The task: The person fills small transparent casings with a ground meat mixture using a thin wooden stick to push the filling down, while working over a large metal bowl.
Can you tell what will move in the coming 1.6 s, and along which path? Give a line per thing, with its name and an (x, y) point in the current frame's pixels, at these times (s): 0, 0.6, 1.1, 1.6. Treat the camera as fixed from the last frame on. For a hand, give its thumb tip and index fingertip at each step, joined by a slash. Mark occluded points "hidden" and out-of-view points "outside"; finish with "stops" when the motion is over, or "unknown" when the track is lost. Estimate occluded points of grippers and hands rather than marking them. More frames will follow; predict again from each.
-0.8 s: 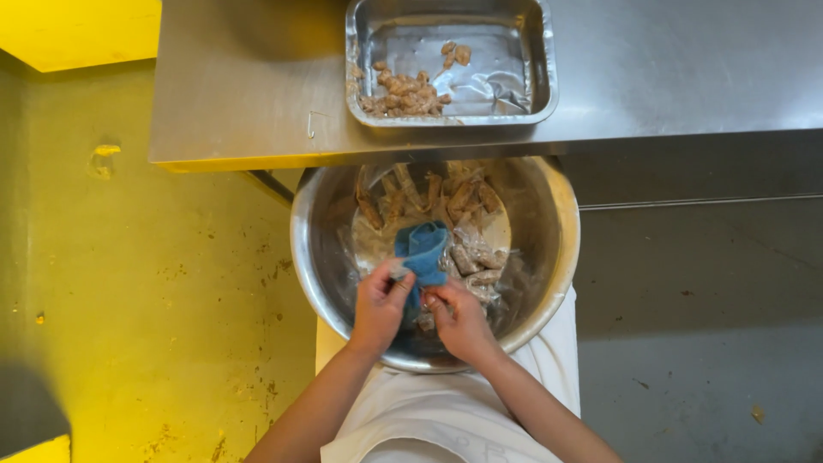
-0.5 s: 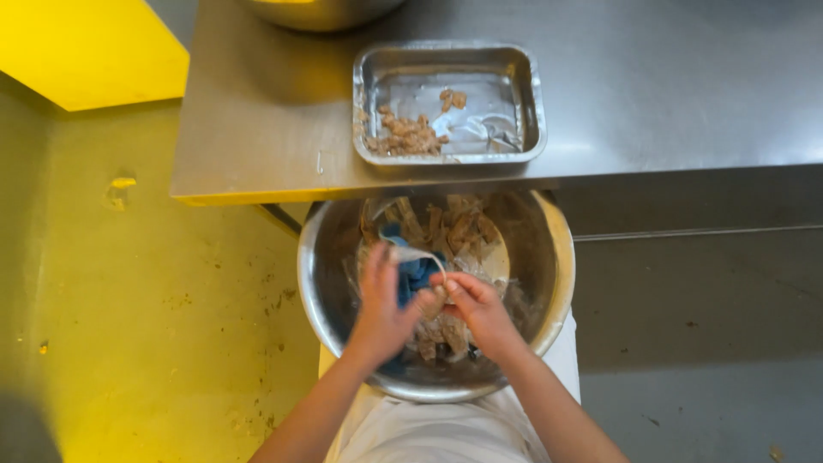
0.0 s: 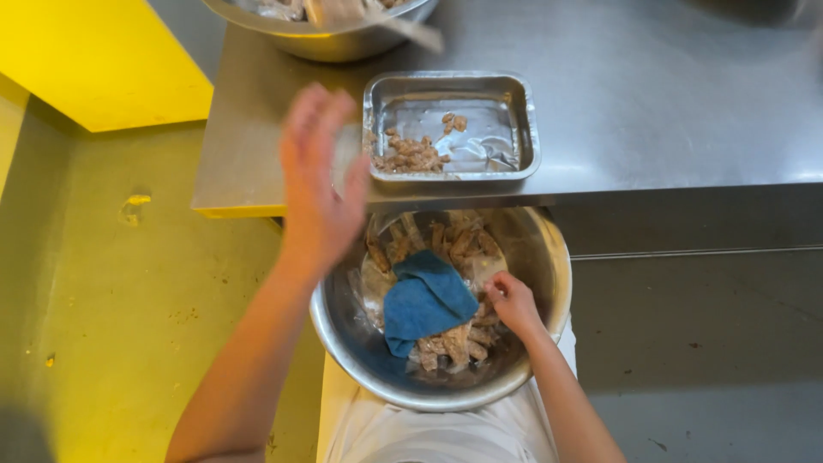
meat-filled transparent casing: hidden (451, 319) (452, 325) (463, 335)
left hand: (373, 167)/(357, 125) (425, 225)/(432, 234) (423, 281)/(432, 259) (461, 314)/(455, 304)
right hand: (487, 284)/(488, 291) (455, 295)/(448, 304) (451, 301)/(442, 312) (478, 313)/(474, 326)

